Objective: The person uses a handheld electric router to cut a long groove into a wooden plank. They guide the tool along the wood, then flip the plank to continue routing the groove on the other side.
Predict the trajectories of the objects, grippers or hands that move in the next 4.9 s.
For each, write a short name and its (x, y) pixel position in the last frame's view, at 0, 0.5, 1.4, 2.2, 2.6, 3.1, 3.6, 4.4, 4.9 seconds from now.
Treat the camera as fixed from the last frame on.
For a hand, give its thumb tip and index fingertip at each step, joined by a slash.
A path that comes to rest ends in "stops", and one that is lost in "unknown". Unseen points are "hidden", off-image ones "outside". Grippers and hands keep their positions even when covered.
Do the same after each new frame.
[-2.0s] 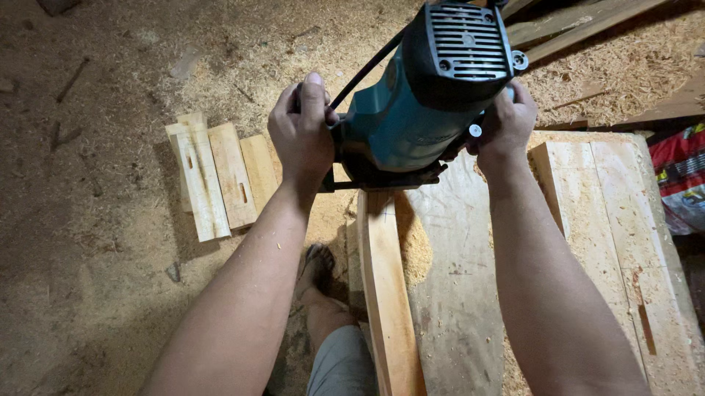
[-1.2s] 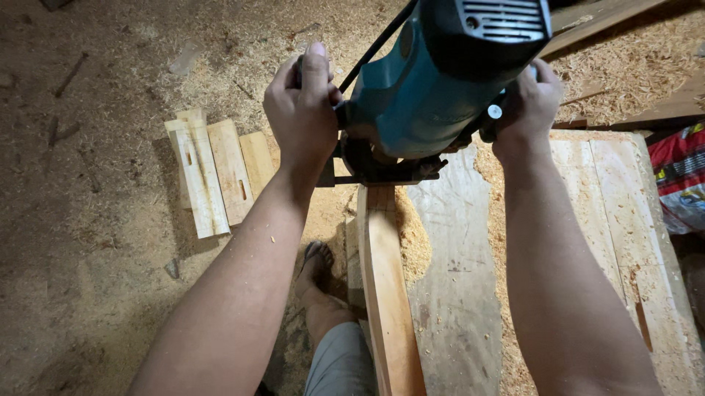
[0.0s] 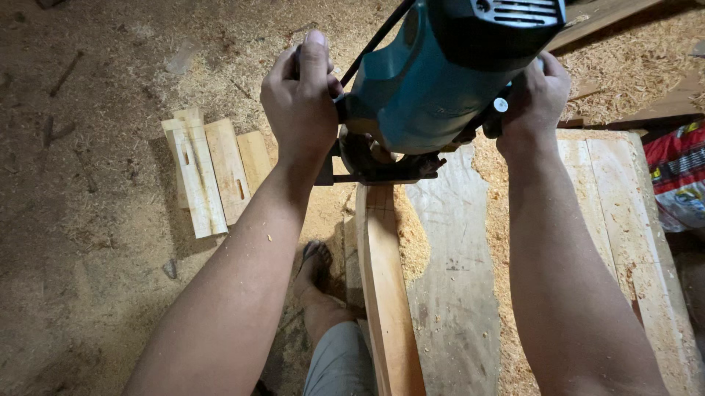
teal and black electric router: (427, 88) (416, 104) (421, 97) (414, 105) (423, 91) (422, 95) (425, 90) (421, 94) (417, 98)
left hand: (316, 40)/(328, 78) (313, 66)/(327, 95) (313, 56)/(326, 87) (315, 57)/(326, 91) (317, 40)/(327, 80) (314, 55)/(324, 88) (313, 43)/(324, 85) (312, 45)/(321, 87) (312, 50)/(321, 89)
right hand: (523, 48)/(514, 54) (498, 73)/(491, 74) (505, 67)/(496, 70) (495, 75)/(488, 83) (512, 53)/(495, 56) (517, 63)/(500, 67) (518, 55)/(500, 70) (517, 61)/(504, 73) (513, 68)/(503, 84)

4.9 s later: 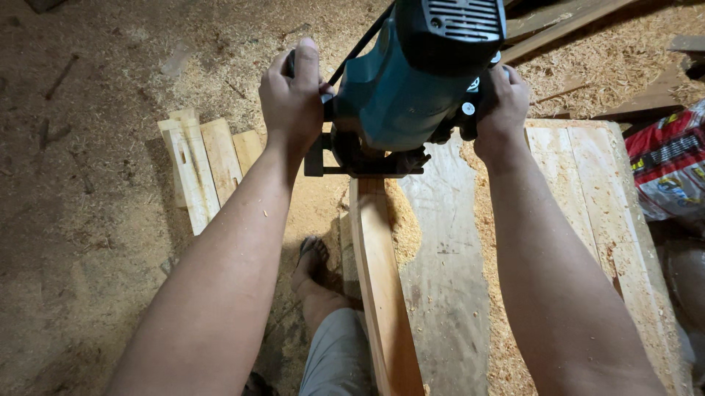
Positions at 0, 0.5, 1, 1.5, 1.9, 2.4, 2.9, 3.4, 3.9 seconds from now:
teal and black electric router: (404, 87) (400, 101) (407, 86) (400, 102) (407, 89) (401, 104) (408, 91) (400, 107) (407, 94)
left hand: (304, 40)/(314, 79) (308, 62)/(317, 92) (305, 42)/(313, 78) (307, 66)/(318, 91) (306, 43)/(316, 78) (307, 66)/(316, 93) (305, 43)/(315, 79) (304, 68)/(315, 91) (305, 47)/(314, 80)
right hand: (492, 58)/(484, 73) (480, 78)/(471, 88) (496, 57)/(483, 67) (479, 77)/(474, 92) (497, 60)/(484, 71) (480, 82)/(473, 89) (495, 65)/(483, 75) (483, 80)/(473, 84) (495, 69)/(485, 78)

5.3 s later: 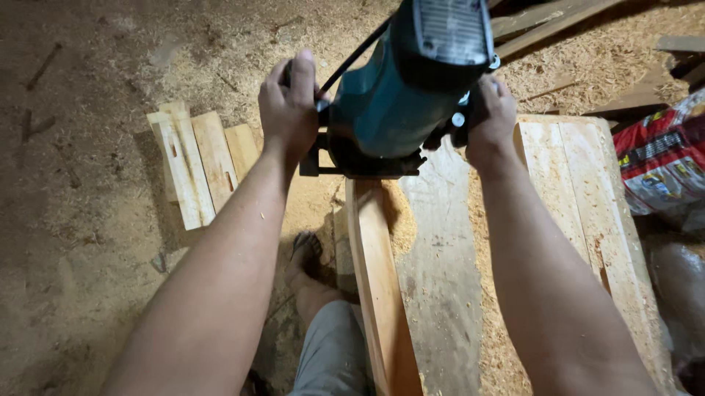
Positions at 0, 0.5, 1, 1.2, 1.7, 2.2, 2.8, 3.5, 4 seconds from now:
right hand: (485, 68)/(475, 73) (487, 78)/(479, 83) (498, 61)/(485, 65) (492, 75)/(479, 76) (495, 65)/(482, 72) (476, 83)/(468, 88) (490, 82)/(476, 85) (489, 68)/(475, 75) (495, 72)/(483, 77)

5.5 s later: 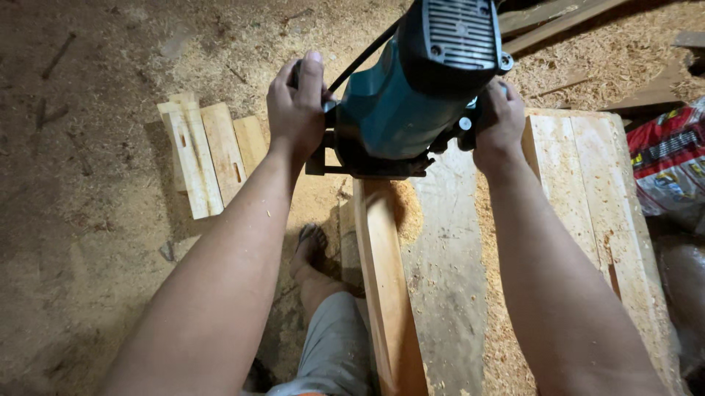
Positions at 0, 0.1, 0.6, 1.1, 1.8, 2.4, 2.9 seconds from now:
teal and black electric router: (409, 99) (411, 91) (408, 102) (413, 91) (413, 92) (407, 99) (416, 86)
left hand: (315, 55)/(321, 89) (311, 44)/(319, 78) (314, 60)/(322, 90) (316, 38)/(321, 73) (315, 42)/(321, 78) (312, 56)/(319, 87) (311, 34)/(321, 69)
right hand: (489, 78)/(476, 82) (500, 68)/(485, 72) (491, 76)/(477, 83) (510, 65)/(490, 62) (508, 67)/(495, 72) (494, 79)/(483, 82) (506, 60)/(497, 69)

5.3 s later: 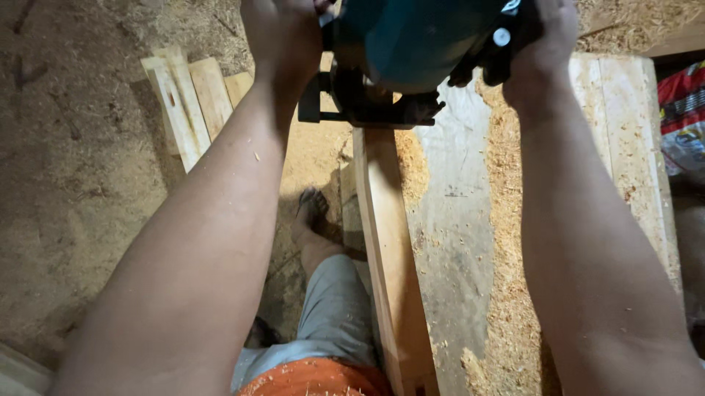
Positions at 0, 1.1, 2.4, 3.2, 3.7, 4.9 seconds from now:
left hand: outside/(309, 7) outside/(310, 6) outside outside/(305, 8) outside outside/(307, 15)
right hand: outside outside outside outside outside (506, 15)/(502, 17)

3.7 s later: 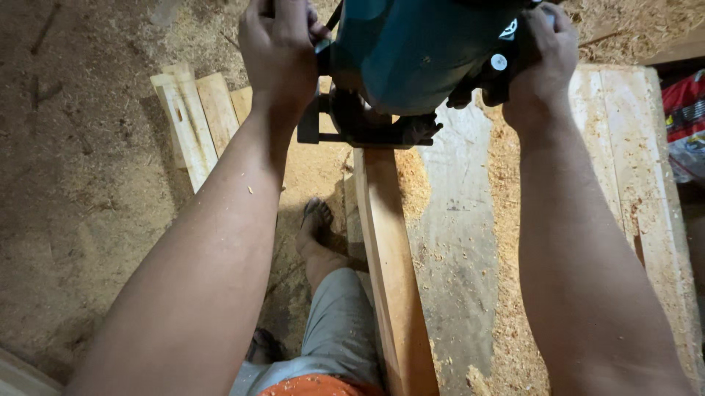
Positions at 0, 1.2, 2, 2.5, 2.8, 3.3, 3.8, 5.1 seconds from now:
left hand: outside/(302, 20) (294, 5)/(307, 42) outside/(306, 17) outside/(309, 33) outside/(306, 11) outside/(305, 21) unknown
right hand: (527, 14)/(517, 12) (502, 36)/(499, 37) (533, 21)/(525, 16) (508, 40)/(503, 41) (536, 14)/(531, 16) (524, 22)/(523, 20) (525, 14)/(522, 17) (510, 38)/(510, 32)

